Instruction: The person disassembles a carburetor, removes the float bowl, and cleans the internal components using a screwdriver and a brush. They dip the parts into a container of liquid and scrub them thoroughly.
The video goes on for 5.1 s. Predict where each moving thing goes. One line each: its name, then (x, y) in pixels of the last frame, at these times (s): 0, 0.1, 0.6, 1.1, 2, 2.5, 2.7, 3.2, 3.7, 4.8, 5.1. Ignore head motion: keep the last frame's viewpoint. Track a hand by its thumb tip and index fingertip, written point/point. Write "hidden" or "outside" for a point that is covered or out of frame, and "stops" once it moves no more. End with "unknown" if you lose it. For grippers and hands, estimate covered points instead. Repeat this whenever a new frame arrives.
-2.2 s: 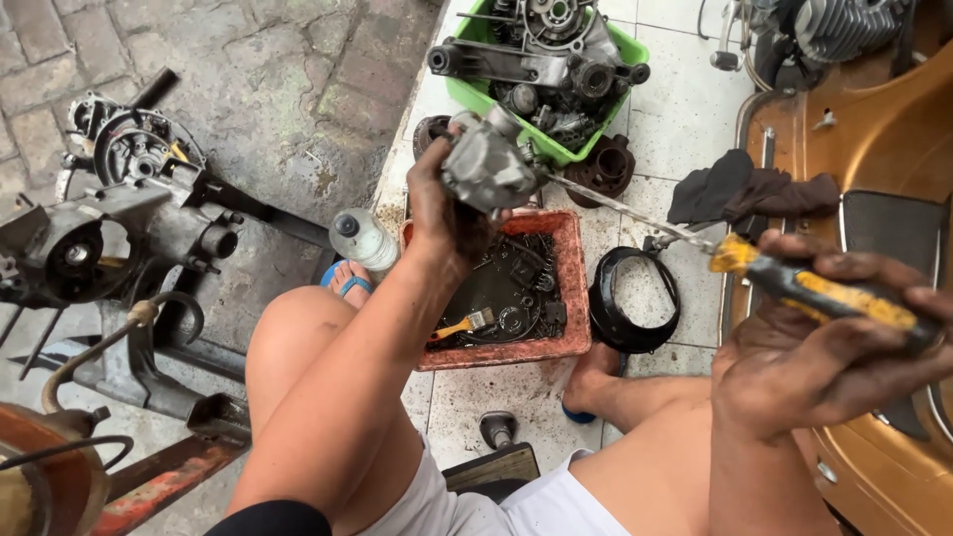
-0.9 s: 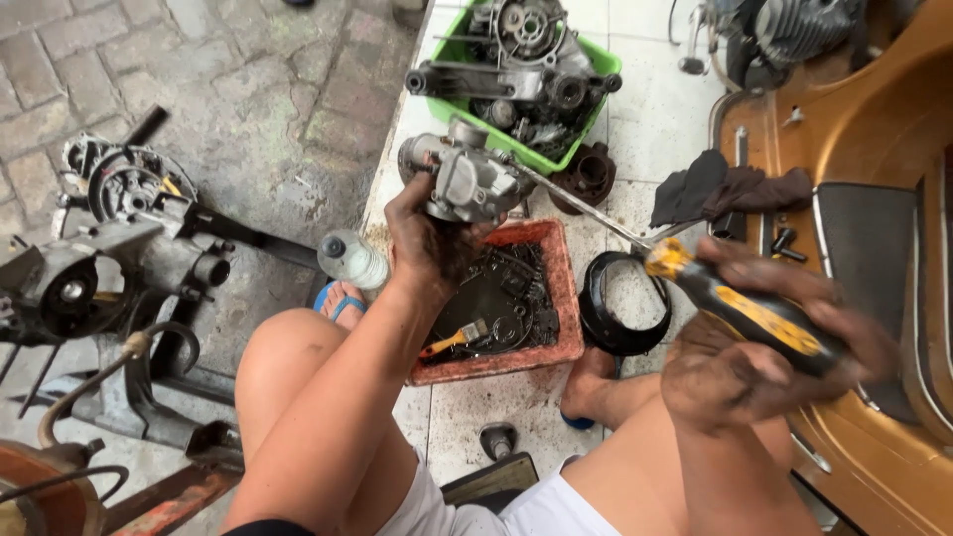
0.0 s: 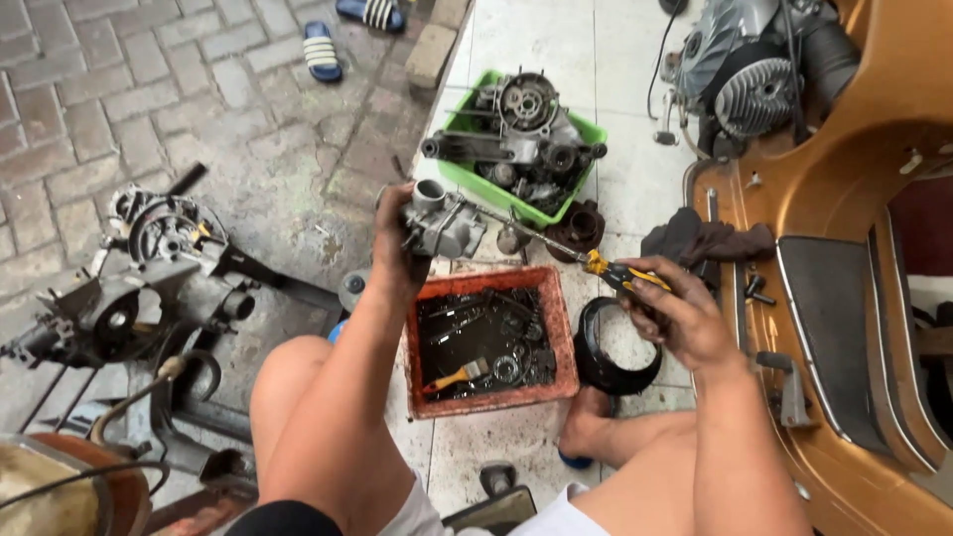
silver carburetor body: (433, 217) (441, 223) (437, 217) (453, 218) (456, 228) (448, 229) (446, 226) (409, 202) (396, 198) (412, 205) (427, 212)
gray metal float bowl: (460, 234) (468, 239) (462, 231) (486, 232) (491, 240) (477, 245) (473, 240) (438, 217) (423, 213) (443, 218) (457, 226)
yellow and black screwdriver: (596, 264) (594, 270) (597, 263) (619, 247) (625, 240) (616, 244) (613, 236) (571, 243) (547, 261) (574, 241) (590, 234)
left hand: (414, 184)/(433, 181) (424, 193)/(434, 192) (418, 185)/(433, 188) (430, 189)/(439, 194) (432, 193)/(445, 196) (433, 207)/(447, 211) (432, 202)/(442, 204) (394, 184)/(407, 177) (374, 170)/(395, 178) (389, 177)/(406, 177) (402, 184)/(414, 187)
right hand: (642, 285)/(626, 264) (634, 284)/(617, 275) (609, 290)/(619, 259) (668, 243)/(676, 233) (693, 243)/(687, 217) (705, 236)/(673, 226) (670, 261)/(687, 215) (634, 241)/(616, 233) (601, 256)/(577, 256) (643, 236)/(617, 237) (674, 218)/(633, 221)

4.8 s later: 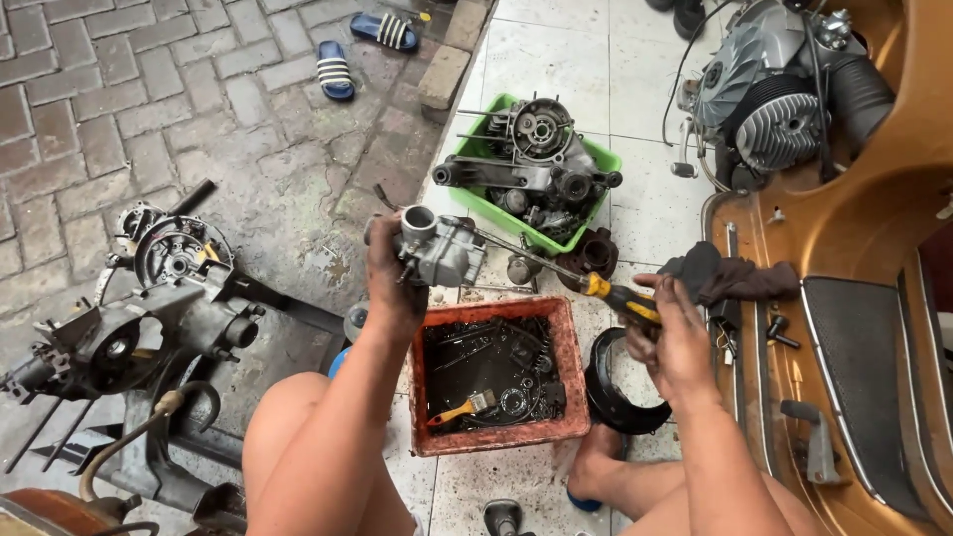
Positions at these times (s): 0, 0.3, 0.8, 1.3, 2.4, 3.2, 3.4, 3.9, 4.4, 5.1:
silver carburetor body: (426, 246) (441, 253) (440, 250) (446, 252) (474, 265) (498, 280) (508, 283) (512, 298) (522, 301) (527, 308)
gray metal float bowl: (457, 259) (472, 268) (472, 264) (477, 266) (502, 281) (521, 304) (529, 309) (530, 323) (542, 328) (547, 335)
yellow and black screwdriver: (594, 284) (612, 279) (616, 278) (621, 278) (657, 275) (651, 311) (603, 319) (585, 301) (591, 310) (601, 318)
left hand: (403, 217)/(419, 215) (416, 224)/(427, 225) (413, 227)/(427, 224) (422, 227)/(437, 224) (447, 236)/(461, 240) (477, 248)/(487, 256) (479, 257)/(477, 265) (483, 266)/(474, 277) (495, 272)/(490, 288) (513, 273)/(515, 288)
right hand: (669, 284)/(641, 282) (704, 269)/(659, 267) (678, 288)/(675, 259) (713, 264)/(669, 262) (717, 275)/(711, 269) (706, 245)/(722, 259) (571, 271)/(569, 270) (553, 292)/(547, 291) (565, 301)/(568, 300) (570, 308)/(571, 308)

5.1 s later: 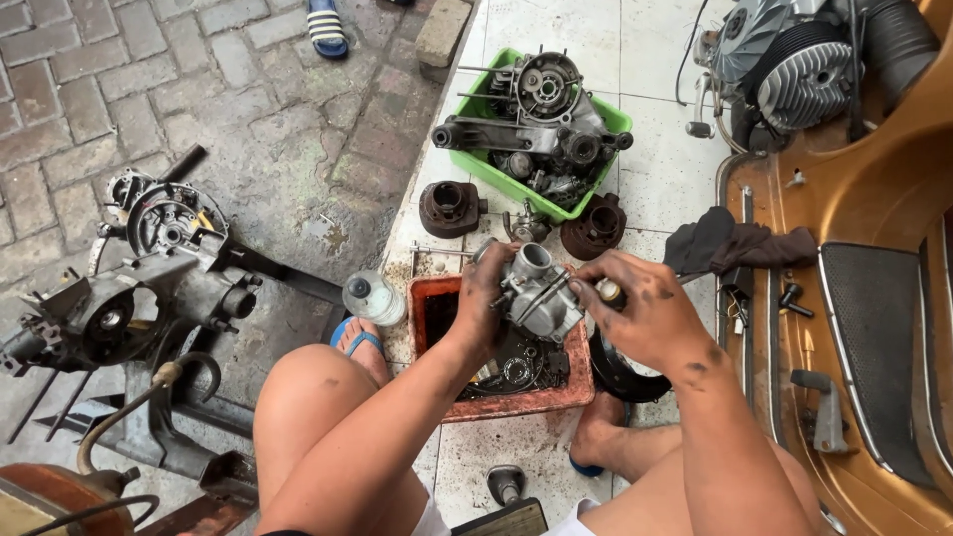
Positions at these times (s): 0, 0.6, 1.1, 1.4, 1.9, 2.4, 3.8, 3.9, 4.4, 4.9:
silver carburetor body: (530, 283) (558, 289) (714, 339) (712, 348) (757, 351) (755, 342) (517, 192) (524, 195) (519, 205) (506, 217)
gray metal float bowl: (551, 311) (579, 316) (707, 363) (704, 368) (746, 366) (747, 361) (580, 211) (590, 207) (616, 222) (602, 238)
yellow and black screwdriver: (609, 293) (668, 275) (703, 429) (704, 430) (692, 436) (750, 434) (615, 285) (620, 281) (608, 277) (619, 293)
left hand: (515, 246)/(517, 261) (565, 243)/(564, 267) (756, 321)/(706, 320) (747, 325)/(707, 332) (808, 336)/(756, 348) (799, 324)/(748, 333) (475, 151)/(498, 185) (478, 163)/(494, 188) (480, 165)/(507, 184) (477, 167)/(504, 181)
right hand: (576, 283)/(577, 283) (648, 270)/(649, 267) (752, 372)/(752, 376) (742, 371)/(733, 372) (737, 378)/(731, 379) (801, 372)/(780, 376) (566, 229)/(587, 190) (595, 226)/(609, 181) (622, 269)/(624, 181) (616, 275)/(626, 197)

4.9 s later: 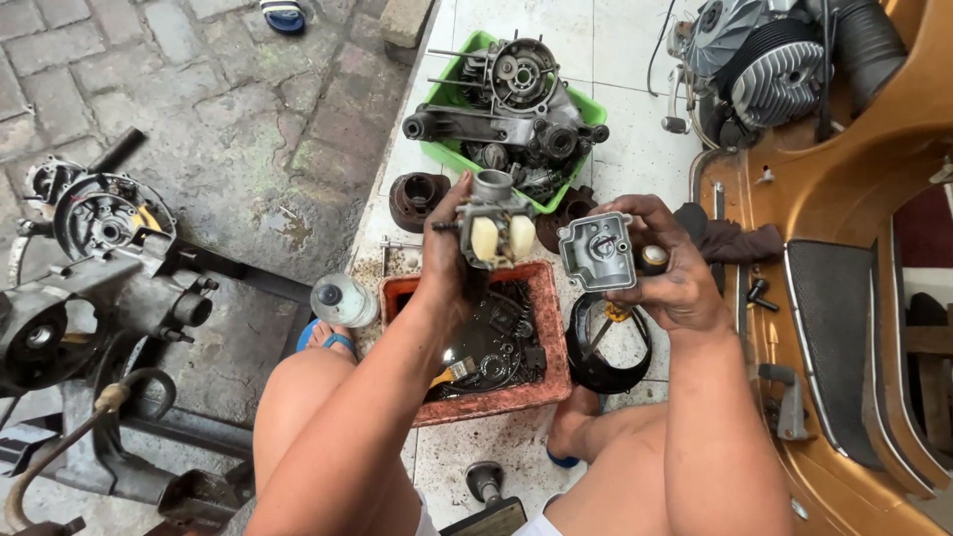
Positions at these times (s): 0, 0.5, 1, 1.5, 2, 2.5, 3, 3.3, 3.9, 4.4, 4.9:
silver carburetor body: (496, 226) (497, 224) (494, 203) (499, 208) (517, 222) (543, 222) (537, 201) (515, 200) (534, 227) stops
gray metal float bowl: (599, 252) (569, 283) (530, 300) (529, 300) (541, 292) (560, 275) (567, 271) (558, 282) (580, 294) stops
yellow and black screwdriver: (616, 310) (620, 290) (574, 310) (577, 310) (593, 300) (615, 325) (619, 327) (617, 327) (623, 312) stops
left hand: (466, 175)/(492, 187) (452, 178)/(473, 182) (456, 204)/(451, 195) (459, 194)/(459, 195) (478, 187)/(493, 179) (517, 285)/(520, 189) (534, 244)/(520, 198) (528, 220)/(500, 185) (547, 251)/(528, 211) (543, 249)/(524, 211) (539, 246)/(521, 212)
right hand: (613, 291)/(623, 210) (580, 325)/(574, 243) (530, 340)/(550, 191) (529, 343)/(548, 192) (550, 328)/(559, 195) (574, 297)/(567, 216) (587, 292)/(573, 219) (573, 326)/(572, 213) (581, 334)/(584, 215) (571, 338)/(570, 214) (569, 339)/(586, 192)

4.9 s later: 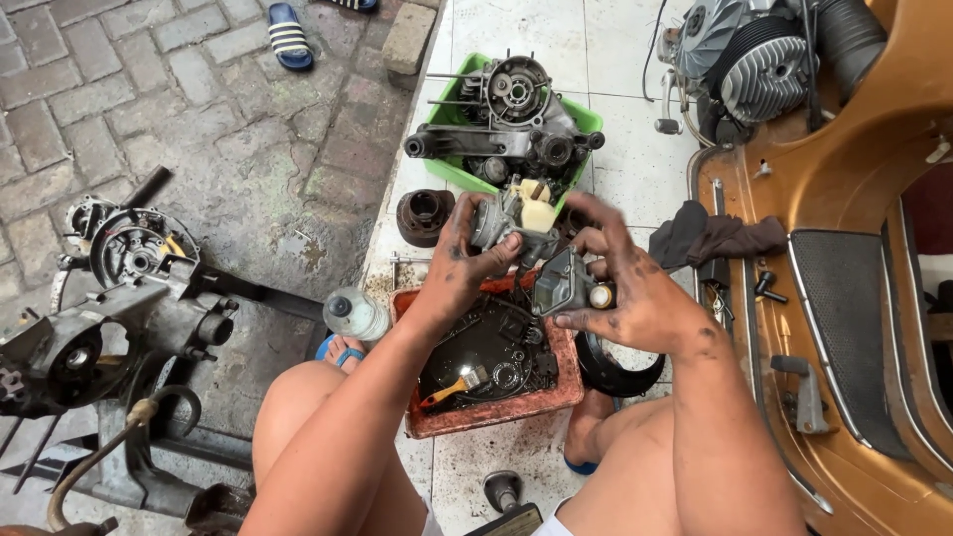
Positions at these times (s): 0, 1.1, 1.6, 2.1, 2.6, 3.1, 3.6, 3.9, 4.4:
gray metal float bowl: (560, 284) (559, 287) (558, 287) (557, 288) (554, 288) (557, 288) (555, 301) (549, 303) (545, 301)
yellow and black screwdriver: (600, 298) (603, 302) (601, 303) (601, 303) (596, 304) (600, 308) (601, 321) (593, 323) (588, 325)
left hand: (522, 241)/(506, 212) (527, 245)/(512, 213) (519, 250)/(502, 211) (518, 247)/(500, 209) (515, 245)/(491, 202) (525, 257)/(485, 205) (501, 266)/(467, 212) stops
right hand: (558, 328)/(561, 186) (554, 322)/(547, 215) (557, 325)/(549, 225) (555, 329)/(552, 200) (553, 327)/(552, 193) (553, 329)/(542, 214) (549, 337)/(550, 216) (554, 342)/(552, 220) (554, 352)/(548, 222)

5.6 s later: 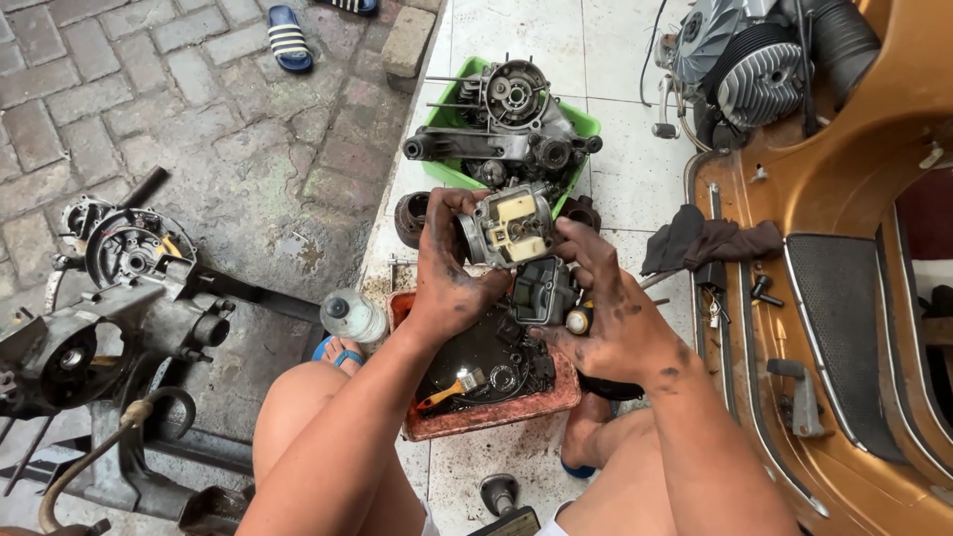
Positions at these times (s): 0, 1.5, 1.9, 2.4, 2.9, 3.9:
silver carburetor body: (508, 228) (495, 225) (490, 238) (471, 261) (456, 342) (441, 330)
gray metal float bowl: (542, 292) (559, 275) (540, 263) (525, 286) (493, 331) (485, 327)
yellow and black screwdriver: (578, 320) (601, 308) (576, 282) (554, 325) (538, 329) (510, 337)
left hand: (499, 269)/(469, 220) (490, 264)/(465, 221) (495, 271)/(467, 246) (486, 280)/(456, 269) (467, 350)/(442, 347) (467, 298)/(490, 317)
right hand: (548, 337)/(566, 225) (552, 305)/(565, 243) (534, 295)/(551, 225) (522, 305)/(536, 270) (488, 359)/(500, 316) (485, 353)/(493, 308)

